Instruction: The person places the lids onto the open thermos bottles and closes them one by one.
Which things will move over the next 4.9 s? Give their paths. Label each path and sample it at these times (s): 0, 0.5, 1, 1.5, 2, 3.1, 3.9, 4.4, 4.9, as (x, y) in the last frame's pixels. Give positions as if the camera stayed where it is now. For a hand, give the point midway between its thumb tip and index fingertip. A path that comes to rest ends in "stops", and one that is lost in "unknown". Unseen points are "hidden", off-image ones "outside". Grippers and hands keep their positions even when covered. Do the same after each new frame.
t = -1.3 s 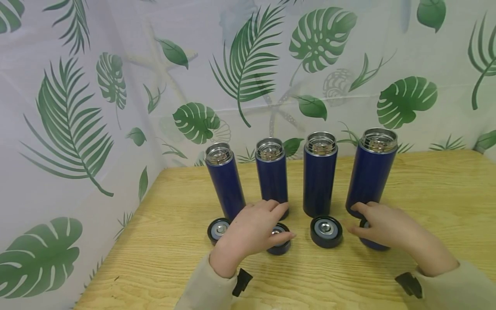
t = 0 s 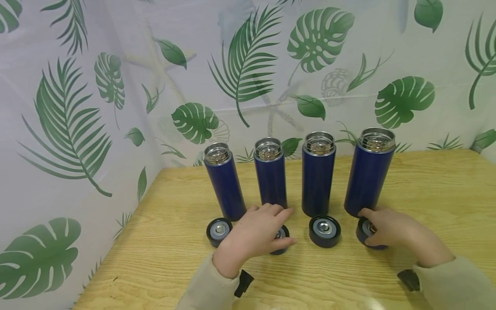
blue thermos lid with black top: (371, 234) (371, 234) (368, 235) (359, 228) (361, 226) (358, 221) stops
right hand: (359, 222) (362, 226) (361, 227) (351, 222) (353, 223) (350, 219) (351, 218) (353, 222) (354, 221)

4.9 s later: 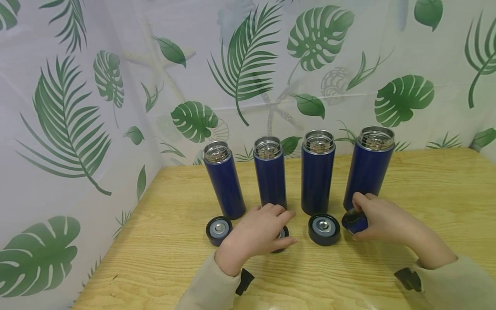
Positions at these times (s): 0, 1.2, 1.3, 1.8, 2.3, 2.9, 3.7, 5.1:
blue thermos lid with black top: (355, 221) (352, 213) (351, 210) (348, 196) (349, 184) (366, 164) (408, 148) (428, 135)
left hand: (299, 221) (299, 221) (299, 222) (303, 220) (313, 210) (338, 197) (359, 182) (365, 153)
right hand: (353, 220) (350, 212) (348, 208) (342, 195) (341, 183) (356, 164) (395, 149) (416, 134)

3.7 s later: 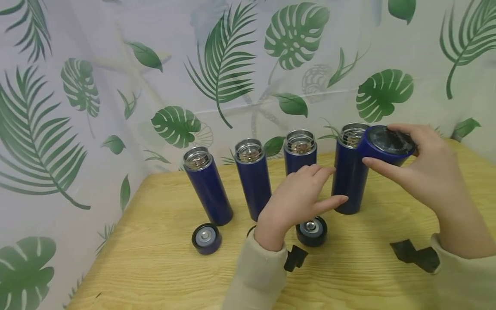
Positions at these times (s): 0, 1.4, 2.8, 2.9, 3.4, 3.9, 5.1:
blue thermos lid with black top: (386, 145) (404, 130) (398, 136) (396, 137) (382, 146) (376, 149) (367, 157)
blue thermos bottle: (350, 171) (350, 171) (362, 174) (362, 177) (365, 188) (364, 197) (360, 196)
left hand: (340, 181) (347, 150) (357, 161) (357, 163) (358, 171) (358, 179) (358, 181)
right hand: (373, 146) (393, 130) (385, 136) (383, 138) (371, 146) (364, 149) (356, 156)

